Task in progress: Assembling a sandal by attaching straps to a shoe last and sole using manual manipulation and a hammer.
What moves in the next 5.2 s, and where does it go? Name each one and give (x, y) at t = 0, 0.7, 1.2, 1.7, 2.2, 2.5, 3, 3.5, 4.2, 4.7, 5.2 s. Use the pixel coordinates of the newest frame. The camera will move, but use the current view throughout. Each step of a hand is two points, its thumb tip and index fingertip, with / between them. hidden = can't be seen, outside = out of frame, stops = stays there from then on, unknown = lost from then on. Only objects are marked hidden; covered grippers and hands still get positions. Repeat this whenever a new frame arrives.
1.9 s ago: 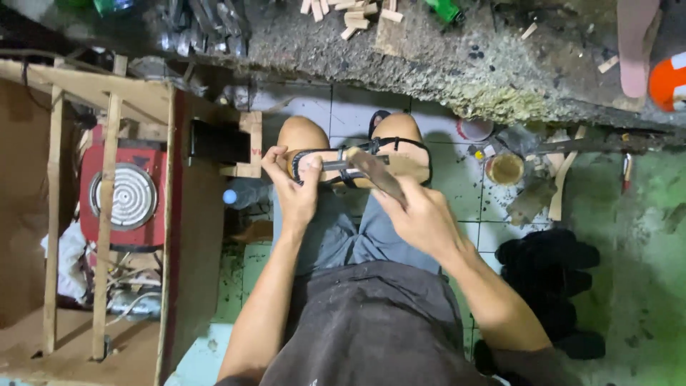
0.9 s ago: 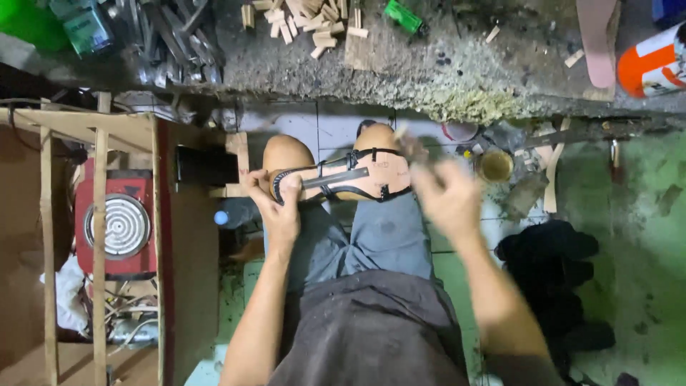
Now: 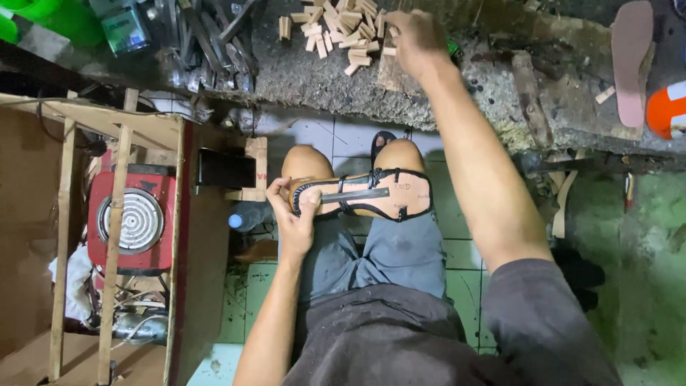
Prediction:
black strappy sandal: (364, 195) (368, 193) (371, 194) (369, 194) (369, 197) (373, 198) (369, 196) (373, 195) (370, 192) (368, 192) (378, 195)
small tan filler strip: hidden hidden hidden hidden hidden hidden (408, 34) (418, 82) (368, 205) (366, 204) hidden
left hand: (313, 196)/(289, 180) (318, 193)/(299, 175) (329, 199)/(342, 192) (348, 195)/(340, 193) (350, 194)/(340, 196) (348, 192)/(339, 196) (348, 189)/(336, 193) (352, 188)/(340, 190) (345, 204)/(343, 189) (353, 206)/(344, 190) (369, 209)/(336, 183)
right hand: (404, 42)/(387, 18) (428, 30)/(429, 22) (375, 192)/(374, 184) (361, 192)/(365, 188) (366, 196)/(385, 192) (386, 105)/(391, 111) (411, 32)/(436, 47) (422, 87)/(420, 88) (370, 204)/(378, 182) (374, 206)/(377, 186) (404, 192)/(405, 182)

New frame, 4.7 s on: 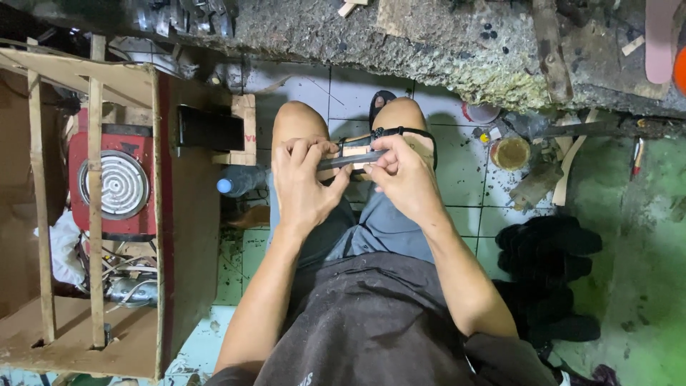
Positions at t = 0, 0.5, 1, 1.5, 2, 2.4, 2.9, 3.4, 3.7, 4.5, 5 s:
black strappy sandal: (362, 154) (373, 158) (375, 153) (348, 158) (357, 161) (359, 155) (363, 157) (364, 155) (364, 154) (360, 159) (356, 156)
pink sole: (660, 38) (660, 38) (668, 1) (444, 145) (334, 257) (347, 249) (347, 249) (347, 249) (347, 249) (428, 185) (375, 165)
small tan filler strip: (360, 167) hidden hidden hidden (285, 181) (323, 176) (353, 168) (354, 166) (356, 165) (356, 164) hidden
left hand: (346, 170)/(335, 151) (363, 172)/(326, 144) (373, 164)/(321, 145) (311, 152)/(304, 131) (271, 184)/(298, 130) (313, 180)/(295, 132) (338, 174)/(326, 142) (342, 168)/(327, 140) (348, 167)/(328, 142) (277, 152)/(295, 130) (259, 159)/(298, 136)
right hand: (369, 169)/(372, 147) (401, 154)/(403, 143) (632, 27)/(684, 18) (421, 154)/(417, 159) (341, 227)/(333, 219) (337, 175)/(333, 170) (365, 163)/(367, 162) (365, 163)/(367, 162) (364, 166)/(383, 159) (402, 198)/(421, 166) (358, 166)/(364, 165)

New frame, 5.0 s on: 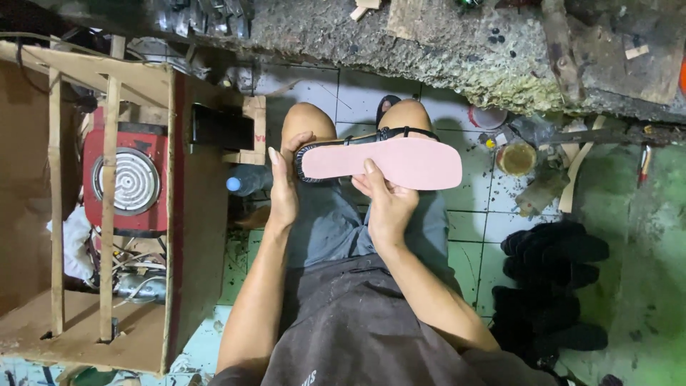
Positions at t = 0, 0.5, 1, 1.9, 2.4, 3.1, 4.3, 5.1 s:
black strappy sandal: (364, 153) (371, 154) (374, 154) (370, 212) (363, 216) (375, 220) (378, 212) (358, 183)
wooden shoe last: hidden hidden hidden (374, 167) (351, 176) (358, 217) (377, 192) (372, 158)
pink sole: (383, 163) (378, 161) (376, 159) (370, 217) (362, 222) (377, 220) (376, 221) (379, 181)
left hand: (271, 154)/(309, 133) (322, 159)/(277, 130) (321, 157)/(281, 132) (360, 191)/(361, 172) (347, 211)/(333, 199) (375, 238)/(350, 207) (364, 225)/(369, 180) (378, 192)/(359, 151)
right hand: (367, 164)/(372, 163) (430, 158)/(432, 160) (432, 152)/(434, 160) (373, 205)/(385, 172) (348, 184)/(343, 166) (386, 235)/(393, 210) (404, 210)/(445, 158) (380, 178)/(407, 147)

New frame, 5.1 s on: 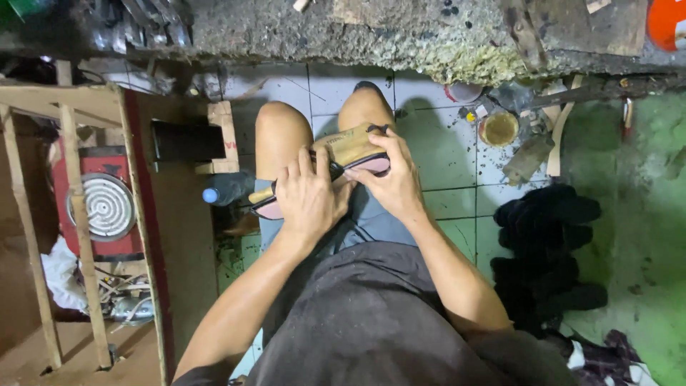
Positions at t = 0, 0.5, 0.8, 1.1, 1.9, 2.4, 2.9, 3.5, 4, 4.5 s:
black strappy sandal: (327, 180) (324, 163) (324, 170) (317, 169) (318, 176) (322, 173) (342, 166) (317, 184) (319, 191) (327, 186)
wooden shoe last: (338, 152) (331, 149) (329, 151) (298, 128) (313, 159) (317, 158) (320, 162) (340, 165) (336, 172) (340, 165)
pink sole: (348, 175) (335, 166) (335, 169) (318, 175) (319, 189) (323, 185) (358, 172) (315, 196) (320, 205) (328, 200)
left hand: (350, 186)/(323, 147) (345, 182)/(321, 147) (347, 179)/(324, 148) (322, 176)/(288, 151) (327, 190)/(304, 158) (324, 187)/(302, 156) (361, 179)/(361, 141) (312, 215)/(296, 159) (311, 213)/(301, 173) (312, 210)/(296, 175)
right hand: (349, 172)/(372, 136) (361, 157)/(364, 124) (370, 143)/(369, 122) (338, 203)/(345, 147) (320, 185)/(324, 152) (328, 182)/(334, 151) (377, 154)/(382, 129) (302, 209)/(310, 151) (323, 209)/(331, 153) (343, 196)/(350, 147)

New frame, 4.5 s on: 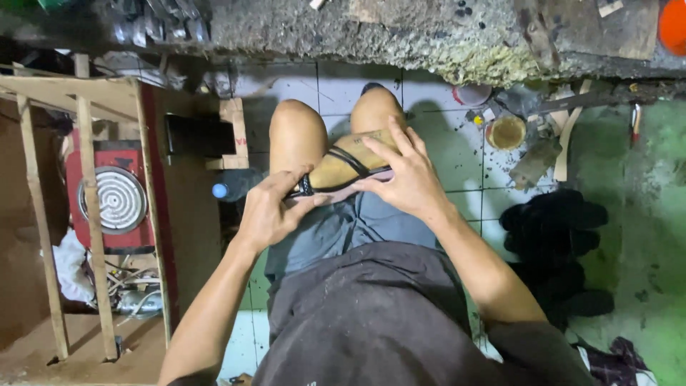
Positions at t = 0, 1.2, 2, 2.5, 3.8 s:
black strappy sandal: (341, 179) (316, 187) (354, 222) (331, 208) (276, 173)
wooden shoe last: (354, 159) (328, 175) (371, 224) (355, 215) (294, 190)
pink sole: (341, 193) (314, 189) (354, 224) (325, 210) hidden
left hand: (325, 203)/(311, 167) (273, 175)/(236, 159) (335, 177)/(343, 172) (290, 148)/(298, 156) (254, 130)/(260, 116)
right hand: (355, 190)/(365, 142) (355, 227)/(359, 190) (355, 189)/(354, 190) (367, 191)/(348, 170) (330, 223)/(302, 179)

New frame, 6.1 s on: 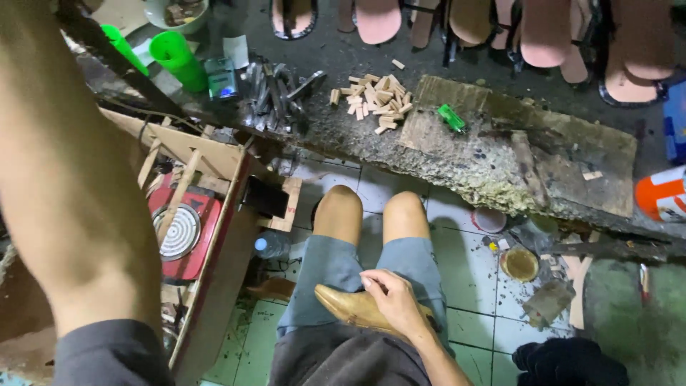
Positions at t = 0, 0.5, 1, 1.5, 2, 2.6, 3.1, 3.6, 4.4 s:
wooden shoe last: (362, 308) (367, 309) (367, 309) (367, 309) (367, 309) (367, 309) (369, 306) (386, 306) (372, 227)
pink sole with black straps: hidden (296, 160) (391, 228) (402, 234) (380, 216) (452, 144) (473, 129) stops
black-edged insole: hidden hidden (378, 232) (389, 236) (372, 214) (353, 200) (292, 248) (288, 264) (371, 240)
right hand: (366, 281)/(361, 278) (369, 280)/(382, 232) (375, 259)/(387, 232) (384, 261)/(402, 231) (371, 238)/(394, 200) (436, 176)/(467, 140) (384, 286)/(388, 271) (401, 307)/(397, 309) (424, 235)/(431, 216)

